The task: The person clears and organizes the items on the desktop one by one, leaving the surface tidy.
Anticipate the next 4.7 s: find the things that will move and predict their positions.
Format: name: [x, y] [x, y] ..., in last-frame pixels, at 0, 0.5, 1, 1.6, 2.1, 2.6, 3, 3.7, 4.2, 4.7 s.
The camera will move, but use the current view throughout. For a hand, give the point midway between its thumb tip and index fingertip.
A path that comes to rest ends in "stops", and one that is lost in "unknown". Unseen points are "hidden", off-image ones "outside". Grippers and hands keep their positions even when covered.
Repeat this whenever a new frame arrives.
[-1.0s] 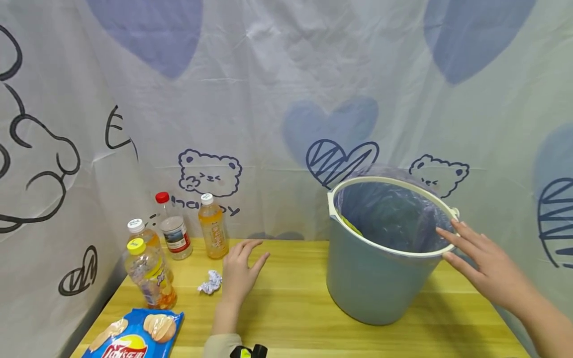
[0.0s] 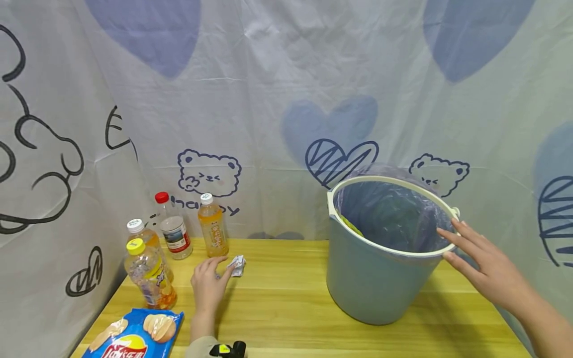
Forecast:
crumpled white paper ball: [212, 280] [215, 276] [218, 279] [219, 277] [222, 271] [227, 265] [236, 261] [265, 258] [289, 261] [315, 254]
left hand: [232, 258] [225, 262] [224, 268] [226, 267] [227, 261] [234, 254] [244, 250] [271, 249] [294, 251] [317, 248]

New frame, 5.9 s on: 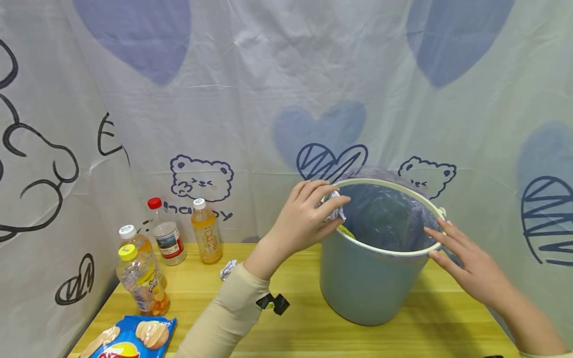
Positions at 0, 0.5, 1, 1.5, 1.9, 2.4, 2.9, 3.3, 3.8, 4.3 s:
crumpled white paper ball: [336, 207] [356, 203] [370, 203] [373, 207] [373, 214] hidden hidden hidden hidden hidden
left hand: [340, 208] [361, 202] [373, 202] [376, 204] [377, 206] [376, 206] [374, 204] [367, 199] [346, 208] [312, 231]

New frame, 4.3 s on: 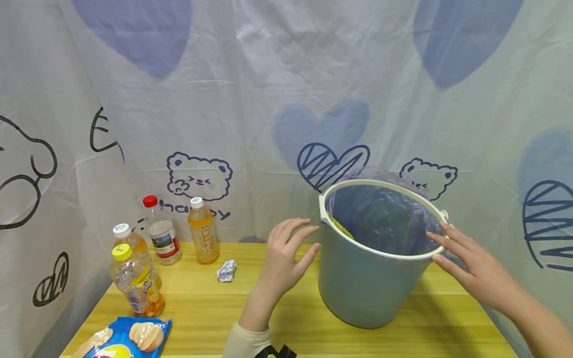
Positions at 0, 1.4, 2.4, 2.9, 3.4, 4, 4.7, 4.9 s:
crumpled white paper ball: [227, 271] [227, 271] [228, 267] [232, 271] [232, 272] [235, 265] [247, 254] [253, 253]
left hand: [315, 234] [241, 246] [233, 261] [235, 266] [234, 266] [237, 259] [249, 250] [255, 248]

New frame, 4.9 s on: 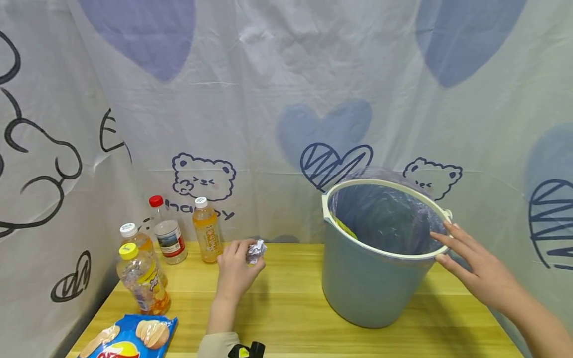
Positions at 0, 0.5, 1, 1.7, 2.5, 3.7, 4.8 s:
crumpled white paper ball: [256, 252] [278, 248] [300, 231] [317, 201] [359, 194] [378, 198] hidden
left hand: [259, 247] [280, 244] [300, 229] [316, 201] [355, 194] [372, 196] [373, 195]

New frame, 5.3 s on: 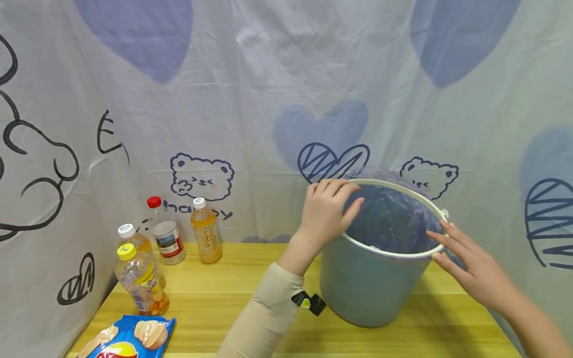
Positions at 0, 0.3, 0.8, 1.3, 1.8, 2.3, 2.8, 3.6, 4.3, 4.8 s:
yellow-capped plastic bottle: [141, 281] [141, 281] [141, 281] [141, 281] [141, 281] [141, 281] [141, 281] [141, 280] [159, 274] [185, 267]
left hand: [354, 195] [333, 209] [298, 233] [261, 247] [222, 257] [177, 270] [143, 274] [138, 256] [163, 254] [191, 248]

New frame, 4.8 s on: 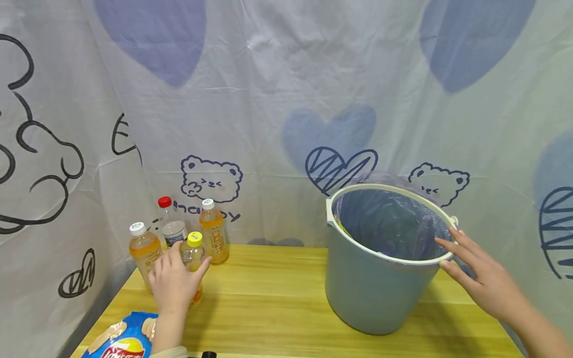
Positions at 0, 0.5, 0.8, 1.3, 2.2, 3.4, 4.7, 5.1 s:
yellow-capped plastic bottle: [192, 266] [219, 259] [233, 255] [248, 244] [275, 215] [338, 191] [350, 204] [353, 212]
left hand: [199, 248] [226, 242] [239, 238] [253, 227] [281, 203] [341, 185] [348, 199] [351, 205]

